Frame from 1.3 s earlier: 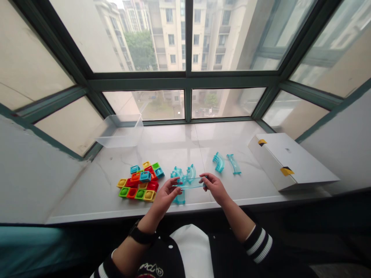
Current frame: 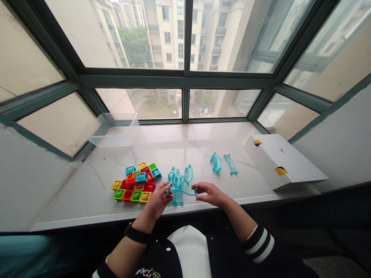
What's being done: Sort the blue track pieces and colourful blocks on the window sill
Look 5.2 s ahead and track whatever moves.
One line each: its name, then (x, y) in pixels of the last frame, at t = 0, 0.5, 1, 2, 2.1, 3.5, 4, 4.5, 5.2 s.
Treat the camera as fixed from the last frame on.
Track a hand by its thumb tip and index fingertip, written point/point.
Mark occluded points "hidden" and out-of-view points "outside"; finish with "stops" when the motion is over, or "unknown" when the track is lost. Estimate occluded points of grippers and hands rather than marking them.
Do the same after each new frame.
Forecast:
wavy translucent blue track piece: (182, 192) (204, 175) (238, 160) (230, 161) (230, 161) hidden (234, 159) (240, 157) (233, 165)
left hand: (172, 185)/(169, 185) (169, 185)/(170, 179) (172, 189)/(166, 180) (171, 192)/(166, 183) stops
right hand: (196, 199)/(191, 187) (213, 190)/(211, 180) (237, 170)/(242, 168) (231, 168)/(235, 166) (231, 168)/(235, 166) unknown

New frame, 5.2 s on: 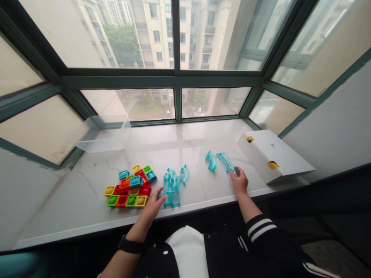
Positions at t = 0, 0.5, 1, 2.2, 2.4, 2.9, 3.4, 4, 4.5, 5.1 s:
wavy translucent blue track piece: (169, 186) (169, 186) (169, 186) (187, 197) (181, 186) (175, 185) (226, 154) (225, 159) stops
left hand: (166, 194)/(162, 188) (166, 195)/(163, 188) (166, 195)/(163, 188) (183, 191)/(195, 197) (181, 187)/(185, 183) (182, 187)/(179, 184) (164, 186)/(163, 180) (155, 189)/(155, 185) stops
right hand: (231, 171)/(235, 168) (228, 170)/(232, 167) (228, 171)/(232, 167) (206, 188)/(201, 173) (197, 192)/(194, 181) (188, 201)/(186, 188) (228, 164)/(232, 161) (226, 165)/(229, 162) (226, 166)/(229, 163) (228, 167)/(231, 163)

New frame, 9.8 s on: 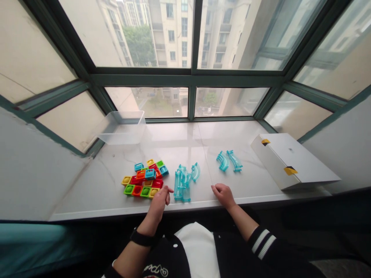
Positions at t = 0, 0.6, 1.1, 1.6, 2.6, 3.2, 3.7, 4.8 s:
straight translucent blue track piece: (179, 183) (179, 183) (176, 176) (168, 181) (198, 172) (210, 166) (209, 164) (209, 162)
left hand: (168, 185)/(171, 193) (177, 192)/(176, 187) (171, 186)/(172, 183) (161, 186)/(162, 187) (194, 181)/(194, 173) (209, 177)/(209, 173) (212, 174)/(207, 169) (213, 176)/(203, 167)
right hand: (213, 186)/(219, 195) (211, 186)/(215, 195) (210, 185)/(211, 191) (210, 185)/(208, 187) (199, 187)/(198, 181) (215, 176)/(212, 174) (214, 175)/(211, 168) (215, 178)/(214, 168)

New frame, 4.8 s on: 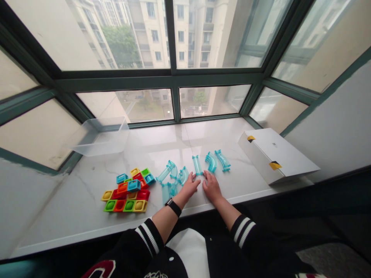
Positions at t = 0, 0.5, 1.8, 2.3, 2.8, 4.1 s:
curved translucent blue track piece: (177, 180) (177, 180) (177, 180) (178, 182) (179, 187) (177, 188)
left hand: (201, 179)/(192, 170) (202, 180)/(193, 171) (155, 207)/(155, 200) (175, 210)/(174, 190) (173, 209)/(175, 194) (178, 194)/(176, 193)
right hand: (205, 181)/(203, 171) (205, 181)/(203, 171) (202, 184)/(201, 177) (183, 195)/(172, 189) (188, 192)/(183, 192) (184, 199)/(180, 196)

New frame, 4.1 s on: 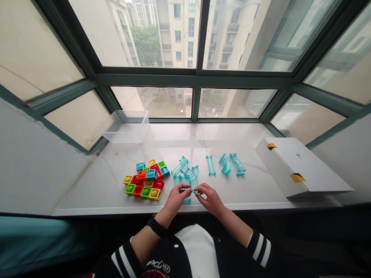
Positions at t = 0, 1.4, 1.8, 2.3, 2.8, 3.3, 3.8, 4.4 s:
curved translucent blue track piece: (190, 183) (229, 166) (225, 163) stops
left hand: (192, 189)/(189, 187) (228, 179)/(229, 168) (225, 173)/(226, 164) (225, 173)/(225, 163) (224, 173)/(224, 164) (225, 174)/(224, 163) (221, 176)/(222, 165) (179, 185)/(181, 178)
right hand: (197, 194)/(193, 191) (235, 177)/(233, 174) (232, 170)/(230, 168) (231, 170)/(229, 168) (231, 170)/(228, 167) (231, 170)/(229, 167) (234, 173)/(234, 166) (215, 185)/(211, 183)

